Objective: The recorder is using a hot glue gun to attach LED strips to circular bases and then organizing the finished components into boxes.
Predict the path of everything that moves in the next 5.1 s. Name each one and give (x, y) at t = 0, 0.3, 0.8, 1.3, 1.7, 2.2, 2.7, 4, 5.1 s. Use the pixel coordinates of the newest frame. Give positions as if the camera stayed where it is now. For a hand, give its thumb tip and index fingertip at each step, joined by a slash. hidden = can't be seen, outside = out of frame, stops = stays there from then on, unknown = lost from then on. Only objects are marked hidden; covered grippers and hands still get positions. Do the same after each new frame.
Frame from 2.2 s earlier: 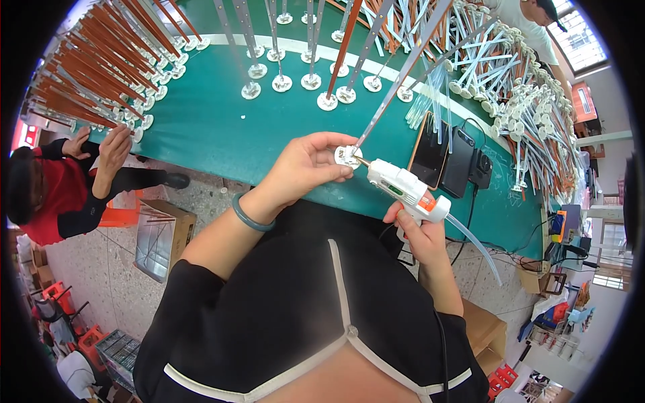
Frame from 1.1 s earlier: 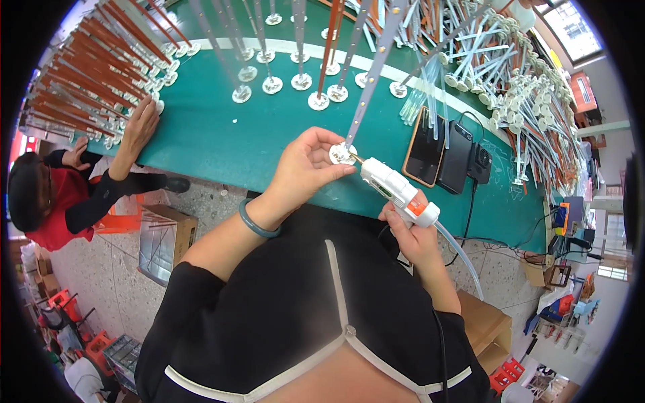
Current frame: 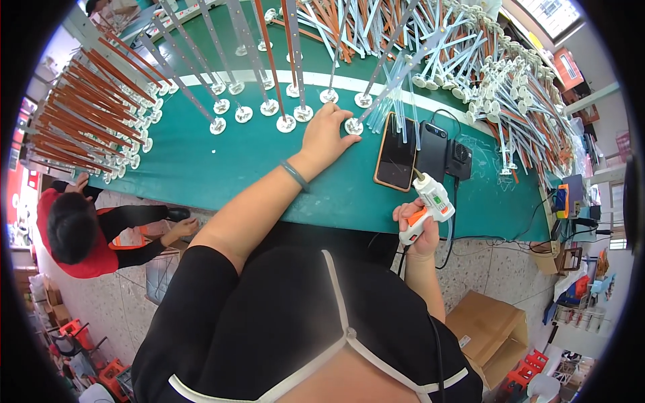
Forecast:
white hot glue gun: (431, 199) (431, 200) (431, 201) (441, 199) (436, 198) (417, 209) (364, 202) (353, 212) (355, 214)
LED strip on round white base: (393, 84) (379, 65) (377, 81) stops
LED strip on round white base: hidden hidden hidden hidden (112, 118) (113, 123) (197, 125) (348, 138) (214, 198)
left hand: (356, 138)/(350, 118) (354, 137)/(351, 115) (364, 157)/(373, 136) (336, 210)/(331, 207) (184, 164)/(183, 162) (147, 140)/(145, 142) (254, 177)/(256, 170) (305, 201)/(305, 178) (306, 202)/(310, 178)
right hand: (433, 218)/(416, 201) (431, 218)/(415, 200) (432, 219)/(415, 200) (443, 218)/(429, 199) (440, 216)/(423, 197) (419, 226)/(403, 207) (356, 231)/(349, 199) (345, 231)/(350, 222) (348, 233)/(353, 224)

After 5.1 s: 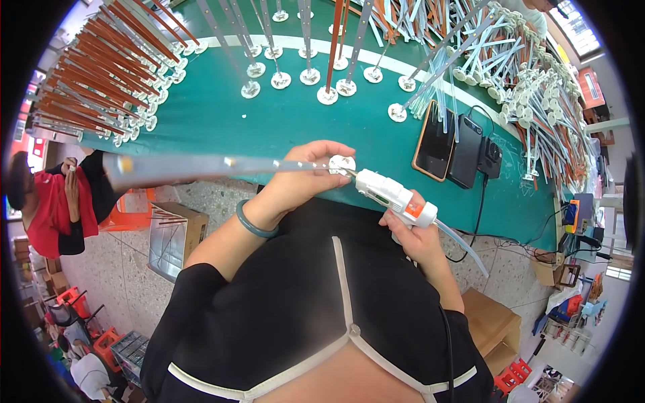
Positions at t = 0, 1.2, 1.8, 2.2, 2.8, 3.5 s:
white hot glue gun: (395, 197) (448, 186) (447, 187) (446, 189) (453, 195) (438, 200)
LED strip on round white base: (257, 164) (407, 95) (417, 58) stops
left hand: (346, 180)/(352, 154) (363, 142)/(361, 121) (379, 118)/(374, 103) (369, 127)/(365, 100) (191, 91)/(188, 87) (188, 98)/(199, 94)
right hand: (386, 216)/(391, 207) (450, 203)/(430, 187) (451, 205)/(431, 189) (450, 207)/(428, 190) (461, 211)/(437, 194) (442, 221)/(414, 192)

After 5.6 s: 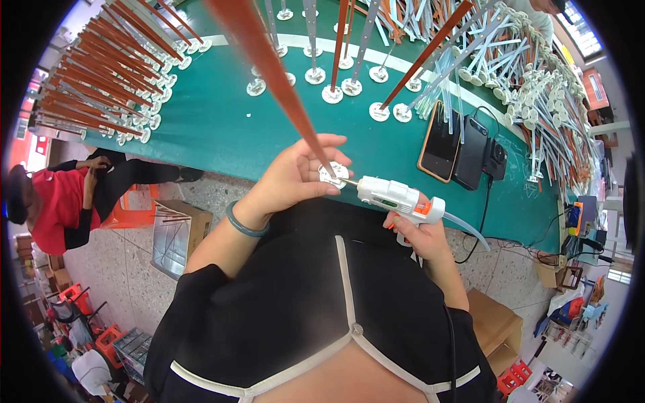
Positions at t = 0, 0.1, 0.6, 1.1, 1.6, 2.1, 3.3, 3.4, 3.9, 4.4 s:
white hot glue gun: (399, 198) (399, 200) (398, 201) (399, 200) (434, 181) (438, 181) (444, 194) (444, 195) (439, 195) (404, 186)
LED strip on round white base: (285, 96) (246, 102) (234, 200) (226, 174) (374, 97) (377, 75) (393, 58) stops
LED strip on round white base: hidden hidden hidden hidden hidden (166, 22) (166, 22) (166, 22) (183, 9) (286, 61)
left hand: (335, 191)/(344, 140) (336, 192)/(346, 142) (339, 194)/(350, 143) (338, 192)/(348, 140) (353, 153)/(345, 120) (353, 131)/(349, 102) (196, 69)/(189, 65) (208, 51)/(193, 48) (210, 42)/(208, 41) (305, 162)/(312, 138)
right hand: (394, 220)/(390, 194) (393, 219)/(391, 198) (390, 220)/(391, 201) (392, 222)/(392, 199) (438, 199)/(413, 185) (443, 198)/(419, 188) (447, 210)/(428, 197) (446, 214)/(427, 198) (440, 209)/(417, 192) (409, 207)/(392, 179)

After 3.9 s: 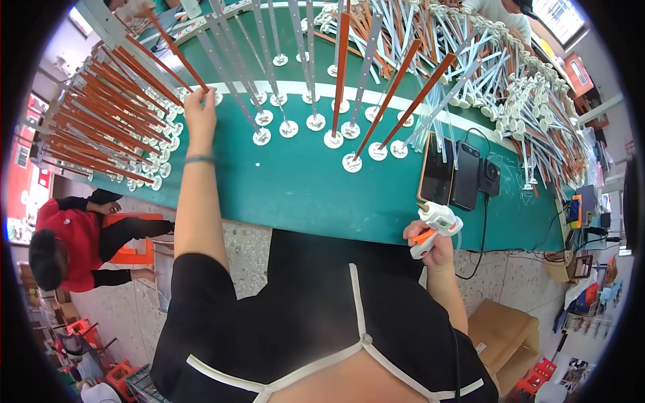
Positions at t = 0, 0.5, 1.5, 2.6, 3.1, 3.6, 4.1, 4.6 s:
white hot glue gun: (439, 222) (407, 219) (445, 214) stops
LED strip on round white base: (385, 104) (385, 104) (384, 113) (354, 121) (358, 112) (368, 110) (376, 98) (381, 106)
LED strip on round white base: (182, 59) (295, 125) (336, 117) (302, 179) (314, 154) (335, 140) (328, 115) (302, 129)
left hand: (211, 92)/(209, 90) (316, 208)/(320, 185) (362, 153)/(362, 143) (354, 155)/(355, 150) (355, 155)/(357, 149) (358, 155)/(358, 149) (363, 146)/(364, 139) (336, 187)/(330, 171)
right hand: (441, 234)/(419, 221) (413, 238)/(396, 214) (447, 230)/(430, 221) stops

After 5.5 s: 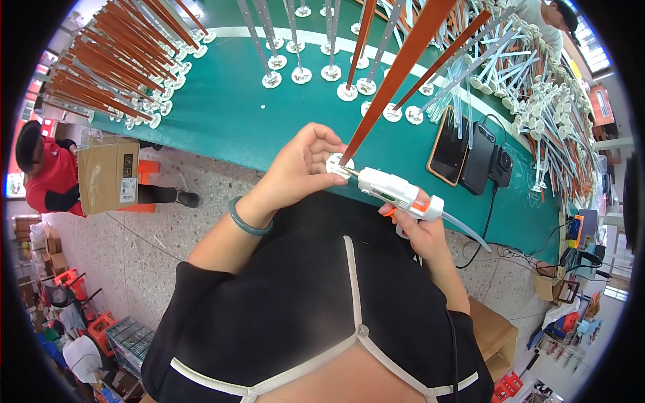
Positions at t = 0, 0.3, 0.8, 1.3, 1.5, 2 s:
LED strip on round white base: (388, 89) (414, 95) (372, 92) (303, 87) (290, 85) (270, 110)

